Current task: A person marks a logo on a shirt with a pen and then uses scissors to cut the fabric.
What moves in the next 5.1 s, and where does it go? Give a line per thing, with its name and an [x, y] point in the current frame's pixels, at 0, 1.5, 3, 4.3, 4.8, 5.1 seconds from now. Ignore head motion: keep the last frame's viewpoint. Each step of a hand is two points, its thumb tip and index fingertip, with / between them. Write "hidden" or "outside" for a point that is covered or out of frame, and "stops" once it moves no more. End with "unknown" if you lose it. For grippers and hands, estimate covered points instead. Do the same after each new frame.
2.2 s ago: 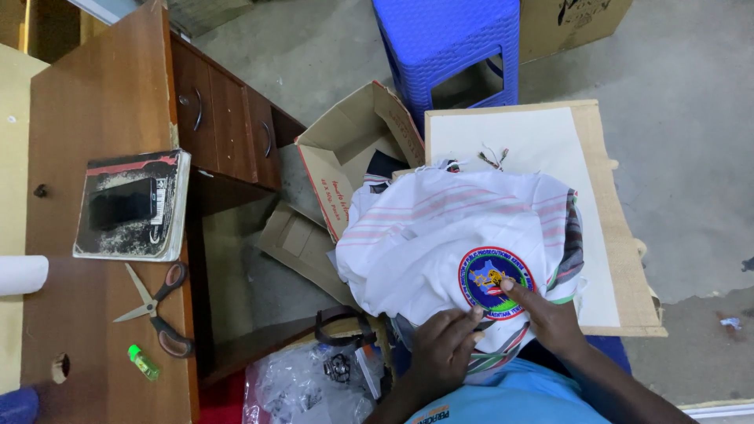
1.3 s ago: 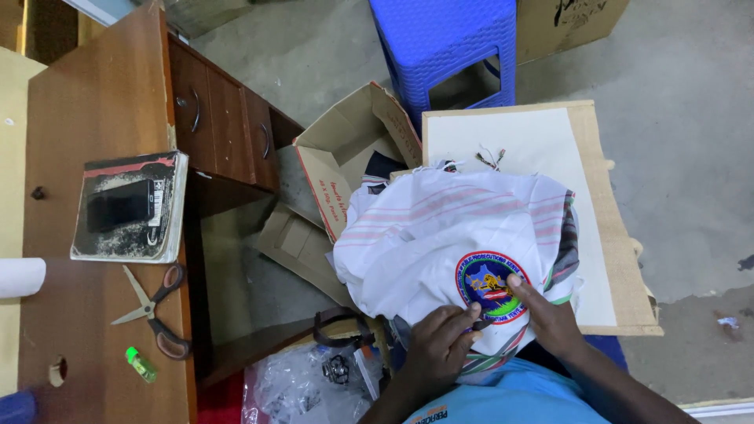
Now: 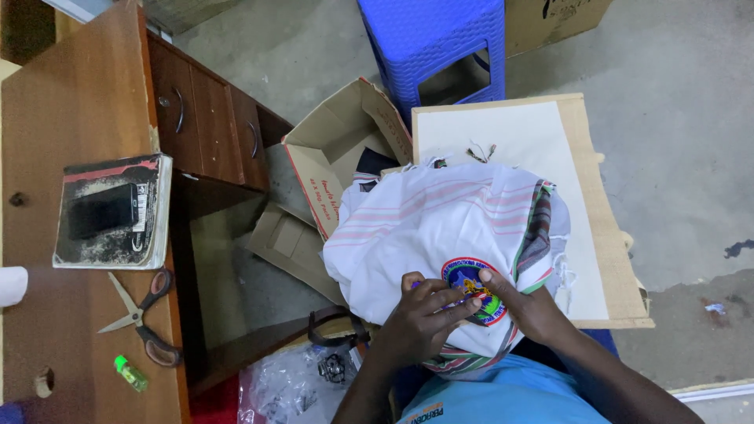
purple thread snips: [445, 303] [448, 303] hidden hidden [474, 342] [453, 325]
left hand: [465, 325]/[479, 303] [472, 319]/[477, 300] [384, 245]/[357, 213] [469, 325]/[468, 293] [470, 320]/[476, 284] [454, 304]/[461, 274]
right hand: [486, 278]/[481, 262] [489, 297]/[475, 269] [511, 269]/[490, 266] [511, 263]/[488, 266] [495, 276]/[470, 278] [502, 263]/[476, 270]

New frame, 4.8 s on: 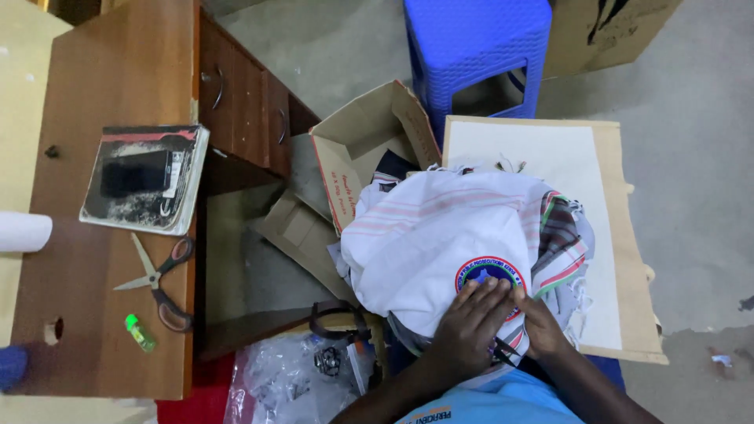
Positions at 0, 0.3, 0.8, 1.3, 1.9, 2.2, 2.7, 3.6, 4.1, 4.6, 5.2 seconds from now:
purple thread snips: [502, 351] [481, 332] [402, 282] [446, 283] [448, 282] [447, 286] [451, 282] [455, 282] [455, 283] [450, 279] [447, 278]
left hand: [500, 329]/[510, 294] [483, 311]/[496, 281] [408, 271]/[402, 247] [455, 297]/[460, 271] [453, 289]/[462, 273] [461, 300]/[470, 274] [458, 299]/[472, 279] [451, 293]/[473, 281] stops
right hand: [522, 291]/[494, 289] [530, 278]/[501, 282] [530, 284]/[503, 283] [533, 284]/[506, 284] [531, 285]/[506, 289] [525, 287]/[507, 288] [524, 291]/[505, 296] [523, 295]/[507, 299] [522, 294]/[505, 298] [514, 317]/[509, 292] [513, 315]/[508, 292]

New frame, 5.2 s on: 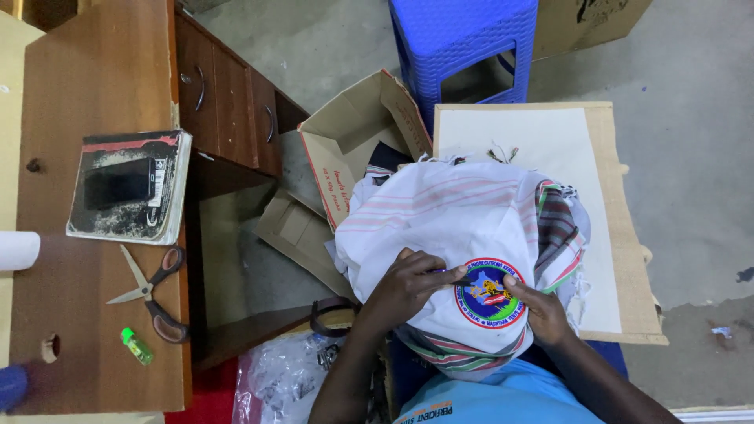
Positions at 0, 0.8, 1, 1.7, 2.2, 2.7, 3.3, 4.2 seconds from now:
purple thread snips: [441, 274] [479, 382] [477, 373] [472, 344] [479, 352] [462, 325] stops
left hand: [444, 290]/[463, 272] [498, 405]/[522, 406] [450, 270]/[445, 236] [463, 347]/[487, 312] [475, 354]/[497, 328] [465, 333]/[458, 302] stops
right hand: [511, 306]/[505, 282] [534, 268]/[504, 276] [529, 270]/[500, 277] [532, 273]/[502, 273] [534, 264]/[506, 263] [511, 312]/[488, 292] [499, 296]/[494, 276] [508, 289]/[497, 287]

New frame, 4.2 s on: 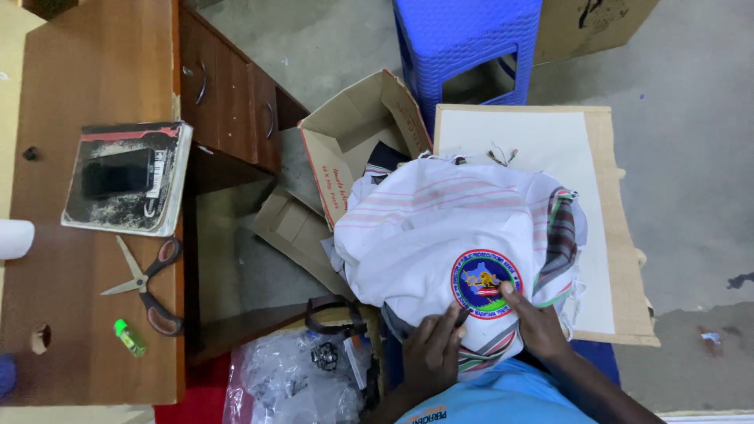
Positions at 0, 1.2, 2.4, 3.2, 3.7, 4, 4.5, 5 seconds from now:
white striped cloth with round embroidered logo: [457, 251] [454, 254] [457, 257] [455, 255] [455, 255] [455, 256] [463, 261] [488, 243]
purple thread snips: [459, 320] [468, 304] [472, 298] [469, 300] [467, 301] [464, 299] [407, 285] [220, 326]
left hand: [459, 330]/[455, 305] [479, 326]/[485, 302] [482, 315]/[492, 304] [481, 313]/[491, 302] [484, 314]/[490, 304] [474, 310]/[474, 289] [422, 295]/[415, 267] [188, 301]/[179, 299]
right hand: [506, 290]/[496, 288] [512, 290]/[491, 289] [516, 286]/[491, 281] [506, 305]/[502, 273] [515, 285]/[492, 284] [522, 290]/[500, 292] [531, 322]/[524, 297] [583, 294]/[573, 276]

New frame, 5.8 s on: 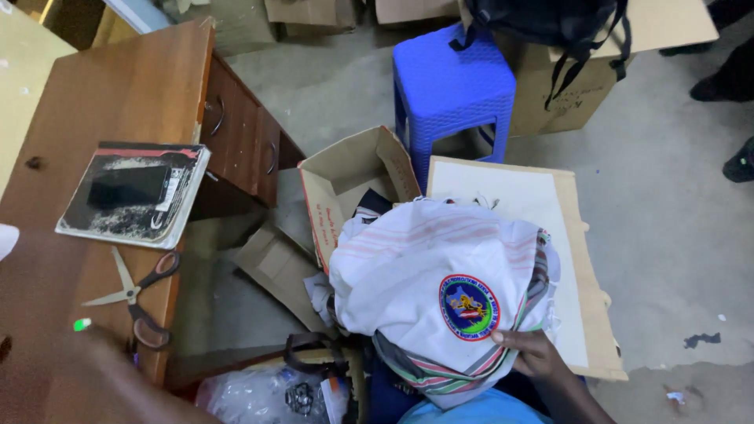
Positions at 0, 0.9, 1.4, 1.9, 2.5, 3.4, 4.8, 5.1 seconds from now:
white striped cloth with round embroidered logo: [441, 292] [448, 282] [446, 283] [446, 282] stops
green lighter: [85, 326] [428, 328] hidden hidden hidden hidden hidden hidden
left hand: [63, 321]/[66, 327] [432, 318]/[439, 342] [443, 319]/[440, 343] [449, 323]/[447, 343] [445, 311]/[442, 328] [419, 288]/[415, 317] [428, 305]/[421, 332] [437, 314]/[428, 341]
right hand: [496, 354]/[490, 336] [509, 329]/[500, 317] [506, 333]/[501, 298] [496, 348]/[496, 326] [497, 354]/[487, 338] [506, 340]/[500, 316] [522, 324]/[513, 306] [511, 327]/[508, 311]

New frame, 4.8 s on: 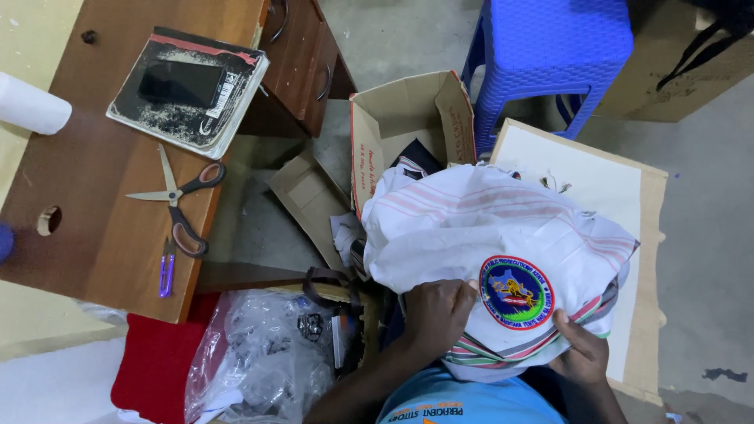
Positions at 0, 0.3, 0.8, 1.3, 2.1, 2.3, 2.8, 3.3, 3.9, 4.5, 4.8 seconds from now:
green lighter: hidden hidden [498, 320] [499, 361] hidden hidden hidden hidden [385, 243] [147, 244] [144, 253]
left hand: [471, 285]/[456, 311] [480, 296]/[463, 321] [511, 346]/[503, 279] [488, 362]/[496, 386] [481, 307]/[467, 325] [480, 307]/[467, 327] [484, 298]/[473, 318] [468, 275]/[455, 298] [386, 254]/[392, 238] [169, 235]/[135, 244] [484, 287]/[484, 235]
right hand: [559, 323]/[552, 303] [546, 324]/[546, 307] [555, 301]/[540, 288] [558, 301]/[543, 282] [554, 314]/[554, 278] [548, 316]/[544, 296] [524, 337]/[532, 319] [526, 343]/[527, 314] [566, 309]/[550, 293] [550, 298]/[528, 281] [556, 291]/[531, 274]

